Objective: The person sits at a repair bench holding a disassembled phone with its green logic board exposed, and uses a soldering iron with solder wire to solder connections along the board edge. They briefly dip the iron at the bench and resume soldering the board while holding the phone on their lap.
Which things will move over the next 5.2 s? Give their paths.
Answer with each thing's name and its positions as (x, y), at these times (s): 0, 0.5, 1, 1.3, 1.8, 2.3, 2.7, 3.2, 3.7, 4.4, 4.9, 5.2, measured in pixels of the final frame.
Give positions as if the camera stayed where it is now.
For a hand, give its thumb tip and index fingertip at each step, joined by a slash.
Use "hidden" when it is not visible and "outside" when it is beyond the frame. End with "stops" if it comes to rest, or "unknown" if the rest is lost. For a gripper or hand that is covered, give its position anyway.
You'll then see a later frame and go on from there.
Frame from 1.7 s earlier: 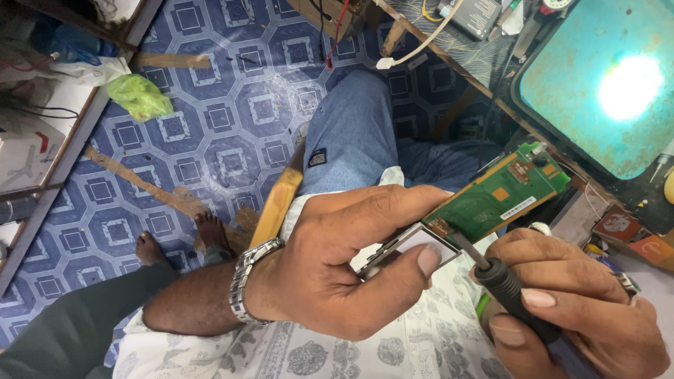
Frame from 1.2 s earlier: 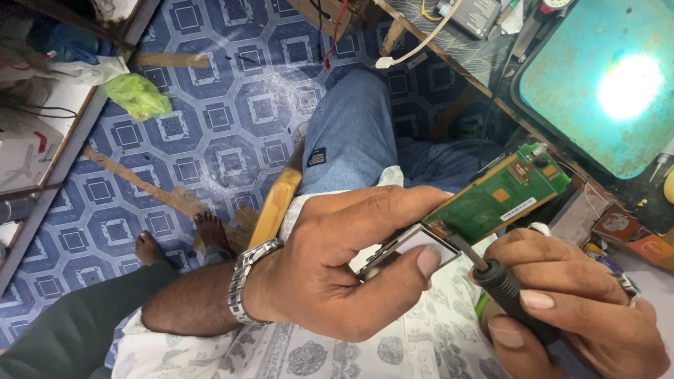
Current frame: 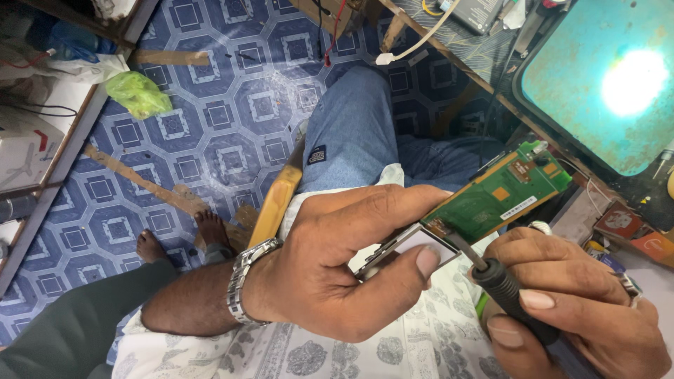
disassembled phone with green logic board: (468, 214) (471, 215) (471, 220) (478, 247) (485, 284) (489, 291) (486, 286) (482, 285) (474, 248) (471, 233) stops
soldering iron with dark blue handle: (529, 310) (530, 310) (654, 287) (658, 222) (643, 203) (647, 207) (638, 206) (646, 203) (635, 352) (599, 337) (582, 339) (575, 337)
left hand: (428, 258)/(449, 194) (429, 257)/(451, 198) (429, 263)/(457, 202) (429, 286)/(469, 232) (427, 309)/(480, 261) (424, 316)/(473, 273) (424, 312)/(470, 272) (420, 311)/(465, 271) (431, 291)/(462, 236) (429, 277)/(445, 216) (430, 278)/(443, 211) (429, 277)/(447, 216)
right hand: (496, 319)/(548, 292) (510, 325)/(555, 301) (627, 296)/(610, 223) (619, 309)/(655, 255) (624, 307)/(631, 195) (617, 312)/(543, 227) (615, 301)/(587, 184) (600, 304)/(632, 215) (557, 329)/(600, 335) (563, 324)/(624, 291) (535, 330)/(574, 308) (539, 335)/(585, 321)

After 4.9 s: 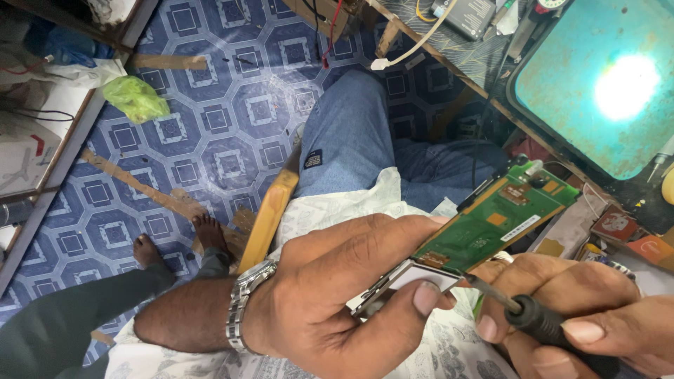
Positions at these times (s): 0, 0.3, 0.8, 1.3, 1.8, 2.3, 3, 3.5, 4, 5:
soldering iron with dark blue handle: (577, 344) (569, 343) (565, 339) stops
right hand: (531, 335)/(569, 313) (534, 341)/(579, 327) (530, 329)/(549, 326) (528, 326)/(551, 325) (533, 333)/(560, 323) (533, 333)/(570, 324) (527, 335)/(576, 318) (532, 338)/(555, 331) (530, 330)/(541, 327) (524, 332)/(533, 318)

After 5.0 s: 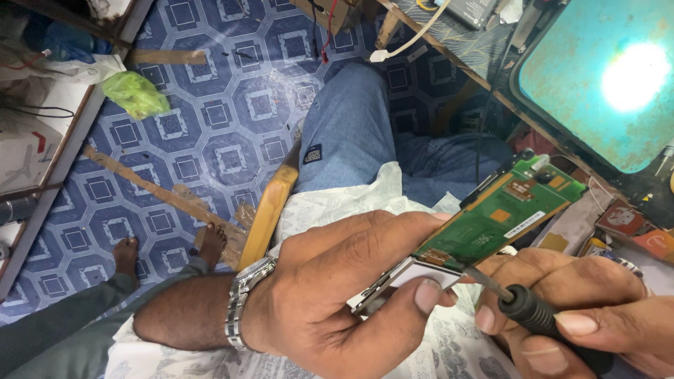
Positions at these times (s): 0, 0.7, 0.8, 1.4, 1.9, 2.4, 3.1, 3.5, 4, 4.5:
disassembled phone with green logic board: (464, 236) (464, 236) (465, 236) (467, 235) (470, 234) (477, 250) (480, 256) (477, 255) (479, 250) (470, 231)
soldering iron with dark blue handle: (567, 336) (566, 336) (566, 336) (569, 335) (607, 339) (670, 296) (650, 347) (614, 344) (575, 354) (572, 342)
left hand: (426, 281)/(435, 217) (423, 280)/(435, 214) (424, 281)/(436, 215) (426, 280)/(437, 213) (427, 282)/(442, 218) (436, 299)/(466, 231) (433, 301)/(465, 238) (431, 301)/(460, 236) (435, 297)/(457, 231) (431, 278)/(449, 210)
right hand: (526, 330)/(535, 315) (530, 335)/(565, 321) (526, 329)/(556, 316) (535, 338)/(556, 320) (602, 352)/(593, 309) outside/(558, 309) (618, 343)/(609, 311) (541, 329)/(568, 329) (537, 359)/(581, 349) (536, 331)/(589, 308)

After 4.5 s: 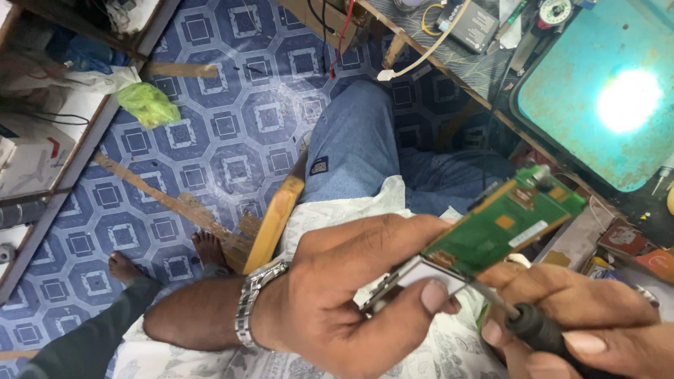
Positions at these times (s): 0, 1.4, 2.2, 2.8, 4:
disassembled phone with green logic board: (470, 241) (458, 153) stops
soldering iron with dark blue handle: (570, 354) (533, 248) stops
left hand: (433, 285)/(450, 220) (427, 190)/(441, 152) (427, 190)/(443, 153) (430, 190)/(446, 154) (433, 191)/(449, 154)
right hand: (535, 343)/(585, 321) (510, 235)/(543, 223) (511, 233)/(542, 222) (507, 236)/(543, 220) (506, 230)/(540, 221)

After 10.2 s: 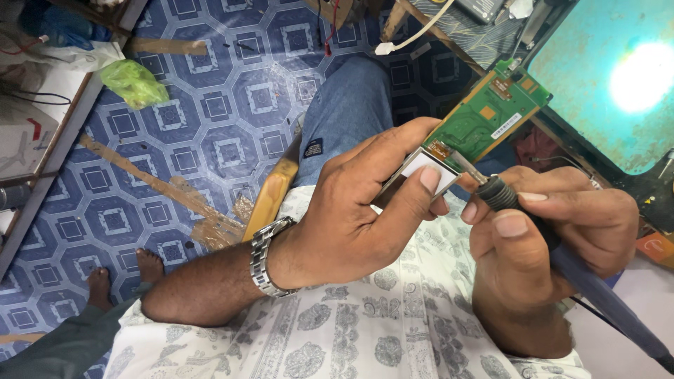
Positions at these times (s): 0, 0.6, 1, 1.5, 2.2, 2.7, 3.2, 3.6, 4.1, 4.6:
right hand: (513, 211)/(542, 201) (510, 209)/(541, 200) (511, 210)/(540, 199) (511, 211)/(542, 203) (515, 226)/(547, 198) (534, 210)/(546, 196) (526, 206)/(540, 191) (525, 208)/(537, 194) (524, 209)/(540, 194) (509, 215)/(539, 202)

